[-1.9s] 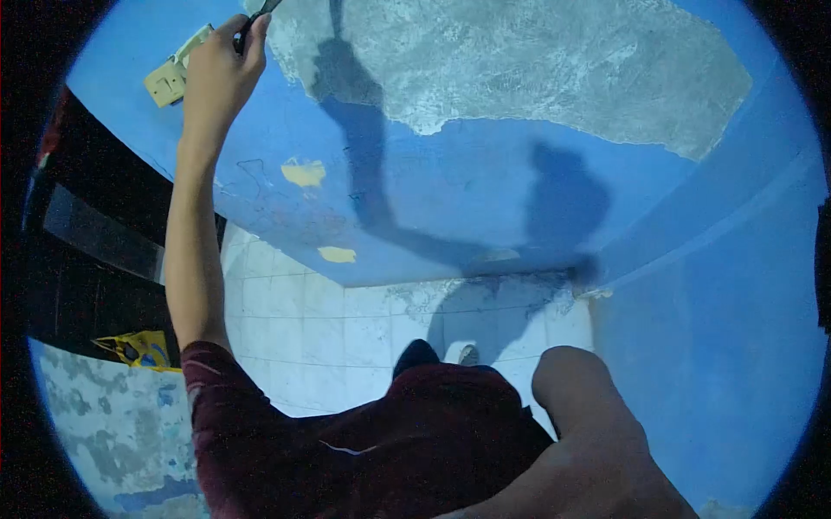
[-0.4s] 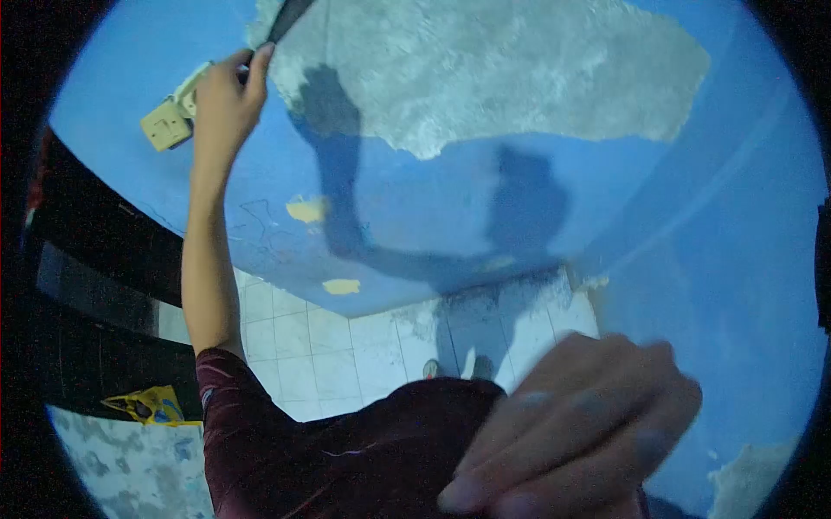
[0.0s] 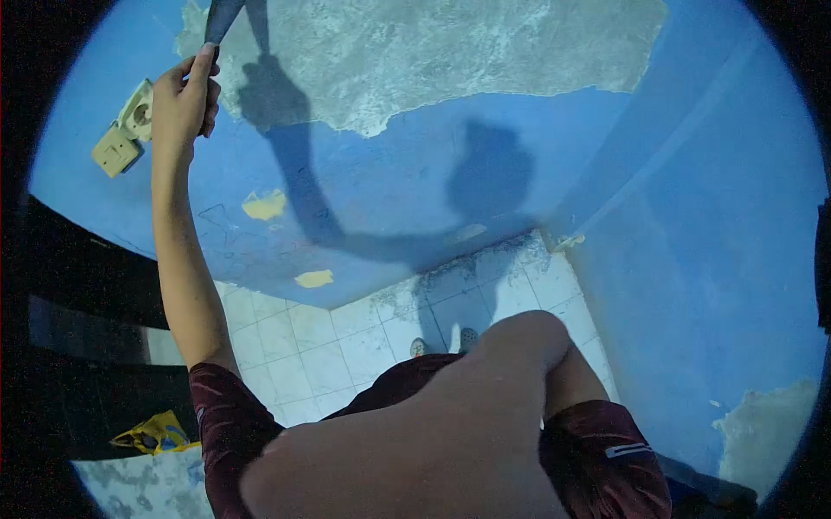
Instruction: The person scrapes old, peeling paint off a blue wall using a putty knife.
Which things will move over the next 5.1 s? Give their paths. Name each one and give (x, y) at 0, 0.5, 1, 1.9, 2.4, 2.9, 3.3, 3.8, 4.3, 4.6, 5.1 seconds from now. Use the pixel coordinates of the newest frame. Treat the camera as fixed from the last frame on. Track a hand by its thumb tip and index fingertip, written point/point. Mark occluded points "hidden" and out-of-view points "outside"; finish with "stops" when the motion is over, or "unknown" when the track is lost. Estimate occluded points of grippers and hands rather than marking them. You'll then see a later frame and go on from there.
putty knife with black handle: (214, 35) (264, 41) (264, 42) (262, 91) (249, 47) (260, 53) (256, 47) (260, 30) (255, 32) (258, 29) (246, 41)
left hand: (212, 47)/(216, 72) (261, 45)/(272, 69) (259, 44)/(278, 60) (245, 48)/(262, 66) (250, 48)/(268, 69) (255, 55)/(276, 75) (255, 49)/(278, 67) (265, 36)/(284, 37) (257, 29)/(269, 41) (257, 19)/(272, 31) (254, 40)/(267, 52)

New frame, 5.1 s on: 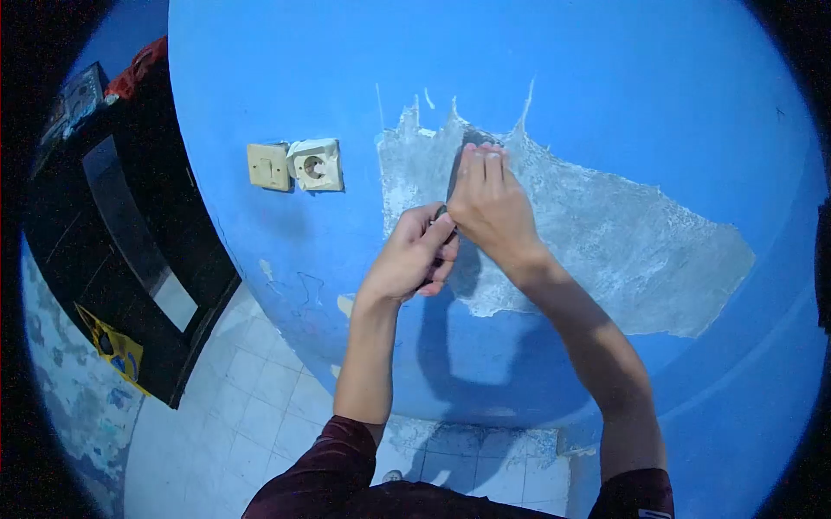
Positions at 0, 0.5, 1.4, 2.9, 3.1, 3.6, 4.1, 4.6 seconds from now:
putty knife with black handle: (448, 204) (507, 219) (547, 223) (525, 216) (526, 214) (561, 200) (551, 245) (522, 231)
left hand: (458, 214)/(461, 232) (506, 222)/(522, 236) (539, 214)/(556, 231) (524, 212)/(534, 232) (532, 215)/(547, 228) (557, 196)/(583, 206) (548, 239)/(559, 261) (533, 233)/(535, 255)
right hand: (470, 188)/(480, 153) (521, 220)/(515, 182) (604, 266)/(598, 230) (520, 186)/(513, 154) (524, 186)/(510, 158) (625, 226)/(616, 200) (599, 233)/(590, 205) (534, 210)/(533, 179)

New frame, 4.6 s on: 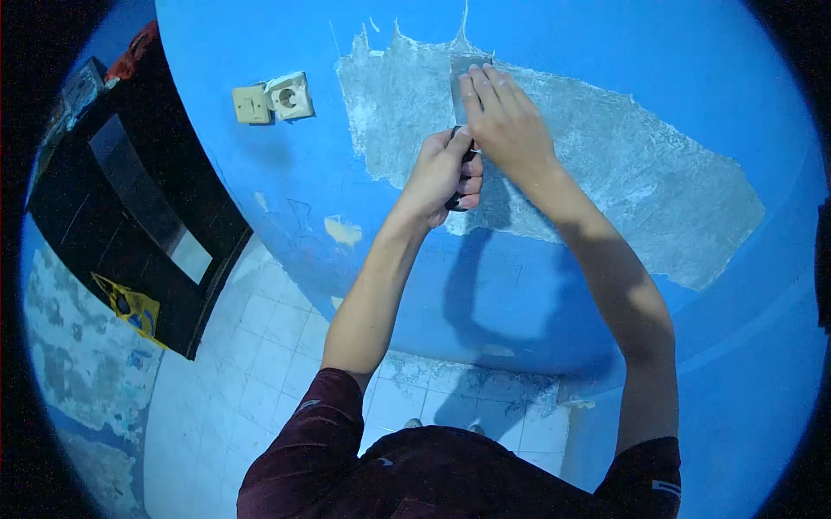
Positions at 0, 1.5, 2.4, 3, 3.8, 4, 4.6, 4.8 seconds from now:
putty knife with black handle: (462, 127) (422, 106) (421, 106) (427, 107) (379, 40) (398, 43) (405, 62) (408, 100)
left hand: (471, 128)/(475, 149) (406, 120)/(418, 89) (406, 114)/(420, 84) (417, 121)/(432, 92) (358, 45)/(376, 35) (378, 48)/(394, 37) (388, 77)/(400, 61) (392, 119)/(410, 103)
right hand: (477, 109)/(471, 79) (455, 86)/(460, 74) (445, 86)/(455, 61) (449, 86)/(463, 56) (422, 492)/(426, 493) (414, 507)/(418, 508) (443, 392)/(449, 383) (466, 334)/(478, 316)

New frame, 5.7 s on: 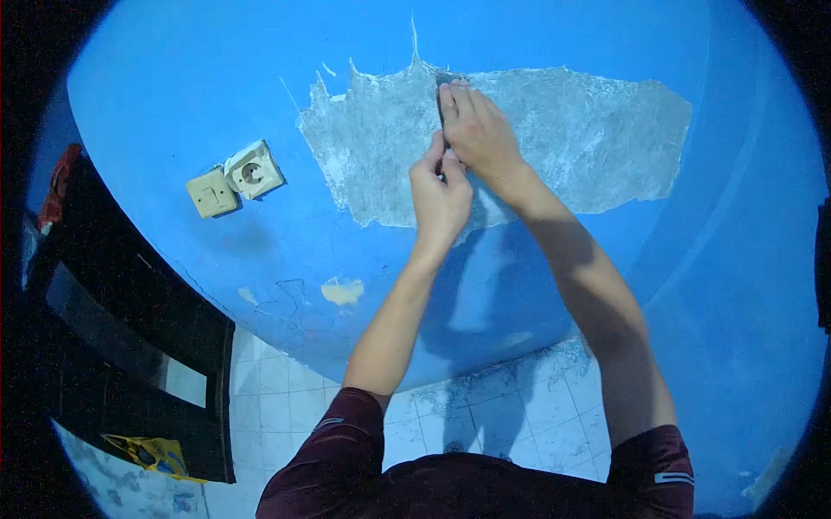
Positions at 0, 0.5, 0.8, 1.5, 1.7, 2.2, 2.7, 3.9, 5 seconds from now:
putty knife with black handle: (447, 143) (448, 139) (446, 138) (387, 98) (396, 88) (430, 140) (459, 137) (463, 141) (427, 96)
left hand: (447, 153)/(442, 135) (452, 152)/(446, 137) (447, 149)/(444, 130) (372, 106)/(386, 92) (381, 96)/(394, 84) (424, 153)/(433, 141) (464, 147)/(466, 130) (465, 151)/(456, 132) (412, 110)/(418, 94)
right hand: (450, 116)/(450, 90) (452, 118)/(447, 83) (452, 116)/(447, 84) (513, 429)/(515, 424) (537, 495)/(541, 492) (529, 423)/(537, 409) (473, 131)/(468, 93) (472, 130)/(466, 96) (549, 470)/(548, 468)

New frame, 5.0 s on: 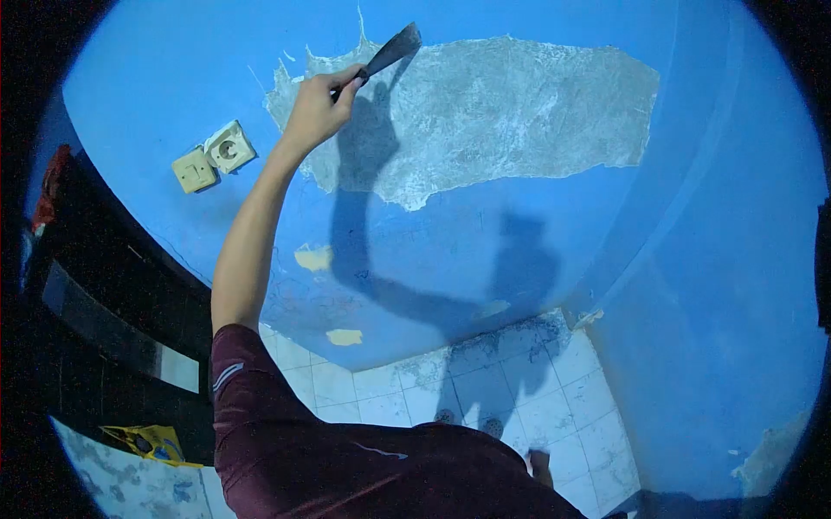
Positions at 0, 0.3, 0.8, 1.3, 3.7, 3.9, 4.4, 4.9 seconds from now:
putty knife with black handle: (369, 70) (374, 100) (424, 103) (428, 99) (367, 68) (375, 61) (383, 54) (393, 50)
left hand: (355, 83)/(362, 70) (369, 113)/(375, 104) (423, 113)/(431, 108) (433, 106)/(442, 100) (357, 76)/(350, 74) (366, 70)/(358, 69) (371, 60)/(365, 60) (387, 55)/(382, 51)
right hand: (527, 439)/(527, 438) (528, 401)/(528, 396) (468, 133)/(463, 96) (434, 80)/(433, 63) (544, 391)/(544, 388) (537, 386)/(537, 385) (534, 453)/(536, 453) (542, 421)/(541, 423)

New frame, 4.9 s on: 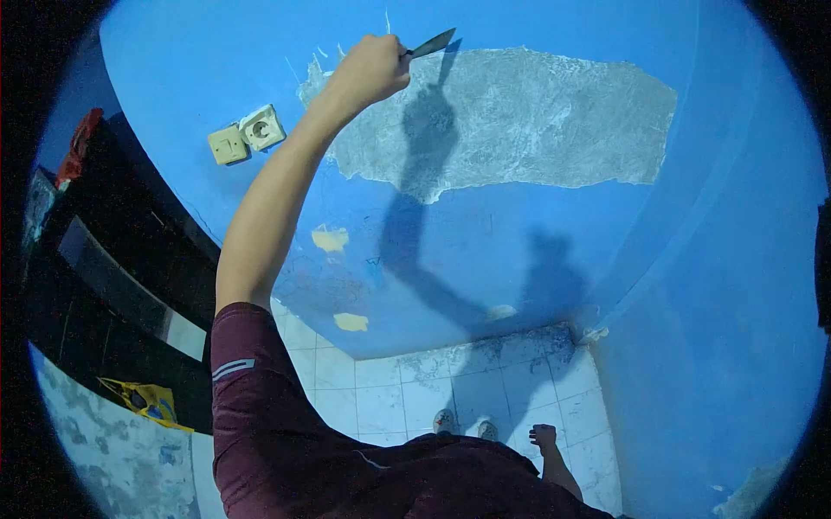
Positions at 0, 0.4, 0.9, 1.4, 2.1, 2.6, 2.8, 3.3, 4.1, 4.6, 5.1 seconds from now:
putty knife with black handle: (412, 54) (422, 256) (404, 439) (420, 382) (451, 243) (434, 225) (424, 220) (415, 218) stops
left hand: (405, 59)/(403, 55) (421, 270)/(417, 279) (411, 435)/(406, 436) (421, 389)/(423, 394) (453, 257)/(456, 253) (433, 239)/(430, 224) (419, 230)/(422, 219) (407, 224)/(415, 215) (403, 222)/(413, 215) (403, 218)/(413, 212) (406, 217)/(416, 211)
right hand: (529, 428)/(529, 429) (516, 436)/(516, 438) (505, 435)/(506, 437) (459, 365)/(464, 360) (450, 212)/(446, 219) (442, 197)/(435, 206) (438, 197)/(430, 204) (434, 198)/(424, 205) stops

